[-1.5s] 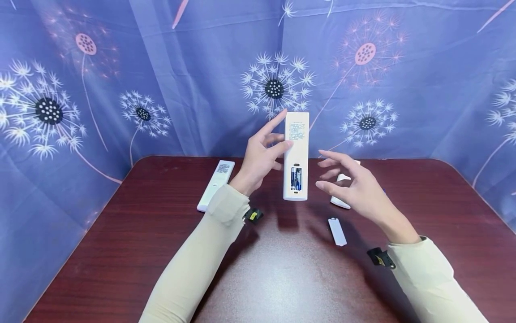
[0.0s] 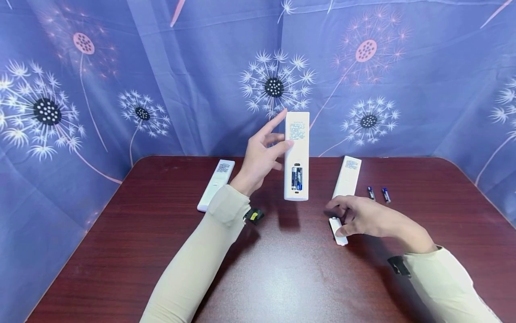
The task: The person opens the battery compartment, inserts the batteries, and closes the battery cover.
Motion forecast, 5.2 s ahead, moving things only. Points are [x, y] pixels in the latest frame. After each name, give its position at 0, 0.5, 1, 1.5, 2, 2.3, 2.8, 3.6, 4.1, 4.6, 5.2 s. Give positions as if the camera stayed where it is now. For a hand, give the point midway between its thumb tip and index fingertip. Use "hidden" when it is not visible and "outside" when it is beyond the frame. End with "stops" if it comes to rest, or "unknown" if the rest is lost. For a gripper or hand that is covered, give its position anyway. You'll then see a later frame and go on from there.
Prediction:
white battery cover: [338, 231] [337, 231] [337, 228] [335, 222] [331, 204] [330, 192] [322, 183] [302, 171] [295, 177] stops
right hand: [334, 224] [336, 230] [335, 228] [334, 219] [332, 202] [331, 190] [324, 179] [304, 166] [297, 173] [295, 172] [294, 170]

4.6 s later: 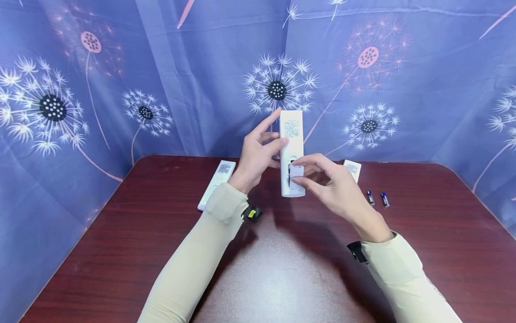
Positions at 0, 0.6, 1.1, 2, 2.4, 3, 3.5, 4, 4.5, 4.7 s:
white remote control: [292, 153] [292, 153] [295, 153] [302, 157] [303, 157] [301, 158] [298, 161] [288, 164] [281, 172] [281, 176]
white battery cover: [297, 177] [295, 176] [296, 175] [301, 179] [302, 180] [300, 179] [297, 182] [288, 183] [281, 188] [280, 192]
left hand: [286, 125] [287, 124] [289, 123] [298, 126] [299, 126] [297, 127] [293, 132] [283, 139] [278, 150] [277, 153]
right hand: [297, 174] [296, 171] [302, 161] [313, 149] [313, 149] [312, 150] [306, 154] [296, 156] [288, 163] [287, 167]

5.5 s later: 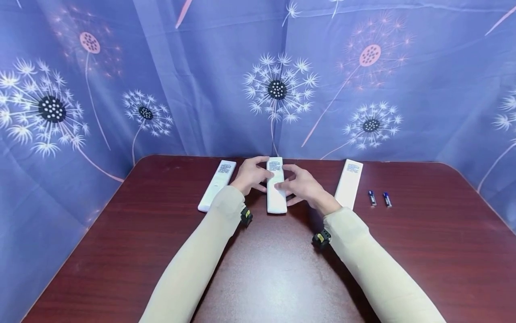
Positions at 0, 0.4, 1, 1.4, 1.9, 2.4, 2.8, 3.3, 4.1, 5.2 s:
left hand: [274, 167] [273, 167] [272, 169] [273, 170] [274, 170] [272, 160] [287, 152] [315, 154] [345, 161] [348, 174]
right hand: [281, 177] [281, 178] [281, 179] [281, 181] [282, 182] [291, 181] [307, 171] [337, 164] [362, 173] [352, 182]

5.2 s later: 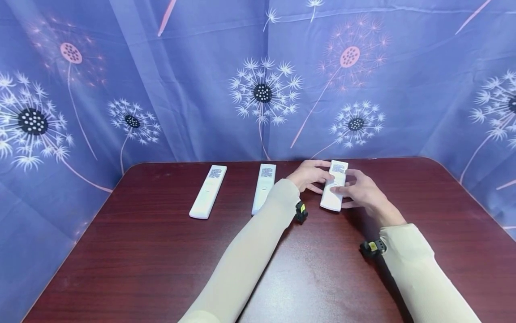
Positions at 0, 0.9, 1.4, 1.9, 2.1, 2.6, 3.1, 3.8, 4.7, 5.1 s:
white remote control: [334, 186] [332, 180] [329, 175] [323, 168] [318, 164] [308, 159] [303, 159] stops
white battery cover: [332, 198] [331, 193] [327, 191] [322, 186] [318, 182] [307, 179] [304, 179] stops
left hand: [337, 172] [334, 164] [330, 158] [324, 149] [319, 144] [305, 133] [299, 130] stops
right hand: [341, 180] [340, 173] [337, 170] [332, 163] [327, 160] [316, 156] [311, 158] [307, 166] [308, 173] [307, 172]

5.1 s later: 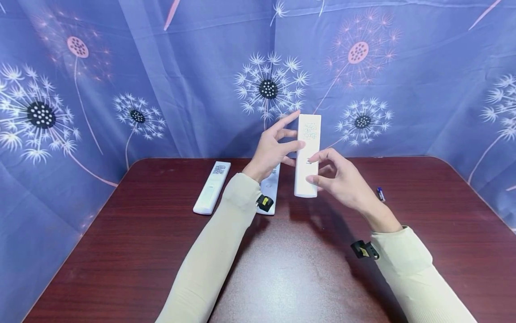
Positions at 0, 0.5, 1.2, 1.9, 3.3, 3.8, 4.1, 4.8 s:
white remote control: [308, 156] [305, 153] [301, 152] stops
white battery cover: [306, 176] [306, 173] [305, 173] [307, 171] [322, 187] [322, 200] [322, 203] [324, 206]
left hand: [305, 127] [302, 126] [297, 124] stops
right hand: [312, 170] [311, 168] [311, 166] [314, 164] [325, 179] [324, 192] [324, 195] [325, 199]

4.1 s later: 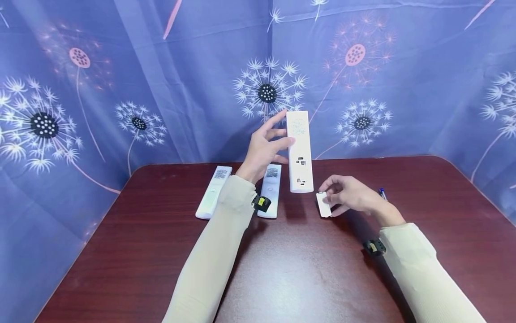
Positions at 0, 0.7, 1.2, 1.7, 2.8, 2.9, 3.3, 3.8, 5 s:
blue and silver battery: hidden hidden hidden [369, 198] [367, 196] [366, 195] [363, 192] [354, 180] [334, 158]
right hand: [325, 197] [327, 201] [334, 193] [355, 183] [370, 192] [370, 192] [369, 193] [356, 176] [336, 156]

